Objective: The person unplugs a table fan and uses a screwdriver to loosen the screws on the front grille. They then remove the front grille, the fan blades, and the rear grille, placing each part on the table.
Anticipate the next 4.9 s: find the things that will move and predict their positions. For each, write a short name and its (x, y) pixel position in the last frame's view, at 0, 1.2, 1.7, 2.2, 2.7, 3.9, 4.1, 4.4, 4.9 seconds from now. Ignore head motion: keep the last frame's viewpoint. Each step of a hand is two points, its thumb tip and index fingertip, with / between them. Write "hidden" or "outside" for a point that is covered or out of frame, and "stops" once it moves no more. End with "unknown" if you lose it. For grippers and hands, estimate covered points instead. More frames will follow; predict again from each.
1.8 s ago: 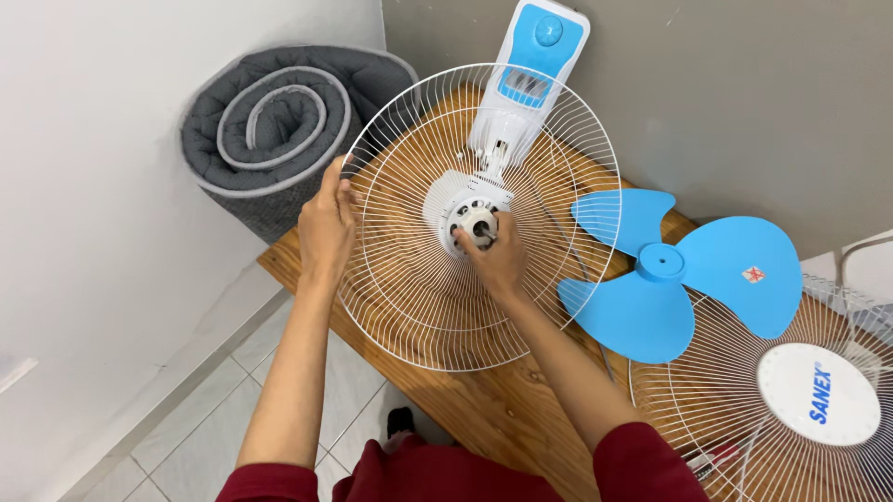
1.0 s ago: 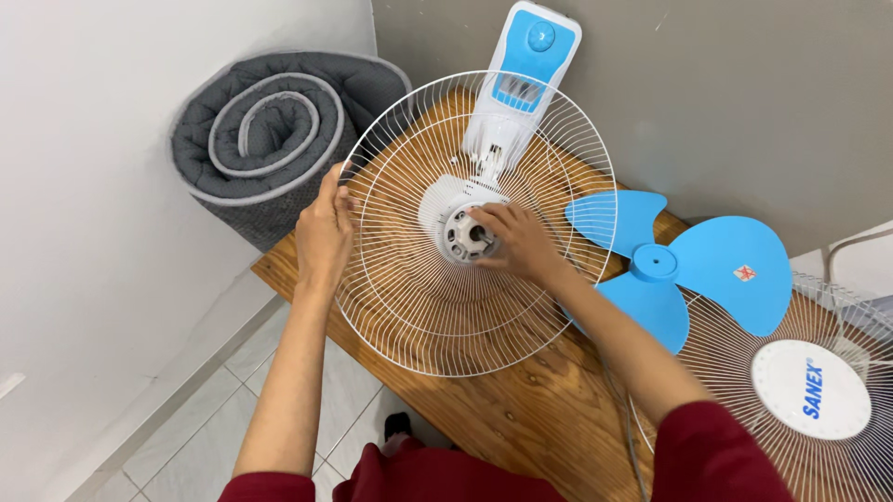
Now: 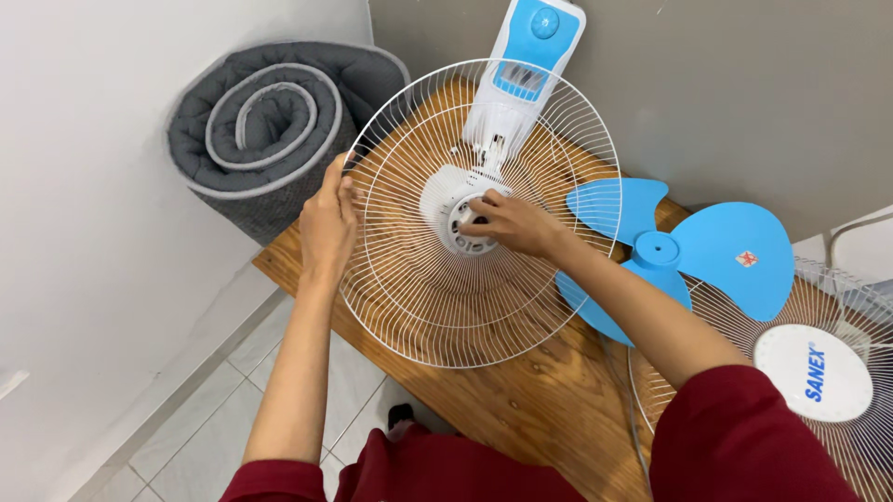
white wire rear fan grille: (477, 218) (474, 219) (477, 216) (474, 219) (477, 216) (477, 218) (477, 218) (480, 216) (490, 239)
white plastic lock nut: (477, 222) (477, 225) (479, 223) (477, 223) (479, 222) (479, 226) (480, 225) (484, 224) (492, 245)
left hand: (344, 180)/(347, 152) (343, 183)/(346, 155) (344, 180)/(346, 152) (341, 184)/(347, 153) (342, 182)/(347, 152) (349, 179)/(353, 153) (350, 178)/(356, 153) (351, 176)/(356, 151) (367, 186)/(367, 162)
right hand: (494, 237)/(461, 233) (491, 248)/(460, 218) (455, 234)/(490, 213) (490, 254)/(460, 221) (459, 237)/(488, 214) (486, 246)/(466, 220) (477, 260)/(466, 210) (457, 231)/(496, 213) (513, 257)/(470, 257)

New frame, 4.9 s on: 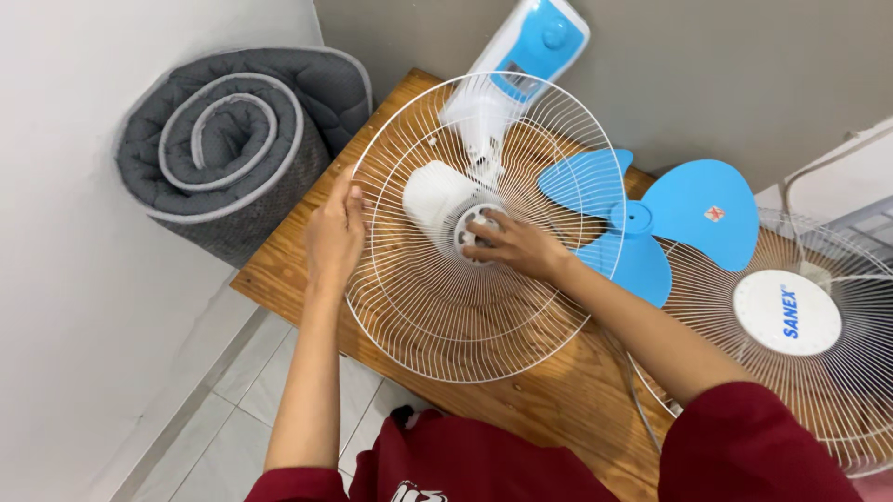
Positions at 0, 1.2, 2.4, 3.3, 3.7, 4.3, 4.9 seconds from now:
white wire rear fan grille: (483, 230) (475, 235) (493, 232) (512, 236) stops
white plastic lock nut: (484, 236) (481, 243) (661, 403) (703, 494) stops
white and blue fan body with motor: (481, 124) (480, 126) (521, 133) (526, 144) (507, 143) (497, 133) (512, 136)
left hand: (356, 188)/(354, 164) (352, 200)/(354, 183) (373, 193)/(378, 185) (400, 197)/(402, 181) (406, 201)/(406, 200) (409, 174)/(430, 179) (513, 221)/(517, 202)
right hand: (503, 246)/(461, 251) (458, 259)/(484, 219) (636, 412)/(676, 391) (614, 362)/(640, 359) (469, 284)/(484, 258) (419, 315)/(422, 287) (419, 314)/(419, 288)

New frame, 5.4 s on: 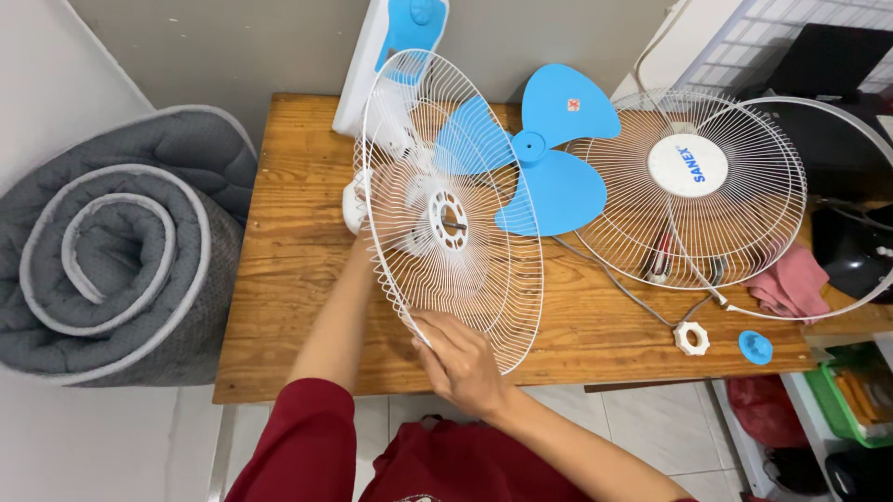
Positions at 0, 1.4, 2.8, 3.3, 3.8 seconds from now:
white wire rear fan grille: (448, 219) (536, 185) (259, 155) (115, 221) (135, 211)
white and blue fan body with motor: (388, 125) (414, 141) (367, 144) stops
left hand: (427, 208)/(422, 184) (445, 222)/(440, 193) (171, 316)/(171, 286) (113, 342)/(31, 366) (138, 330)/(52, 364)
right hand: (418, 340)/(413, 321) (520, 344)/(507, 322) (384, 273)/(353, 272) (274, 283)/(247, 280) (277, 281)/(247, 262)

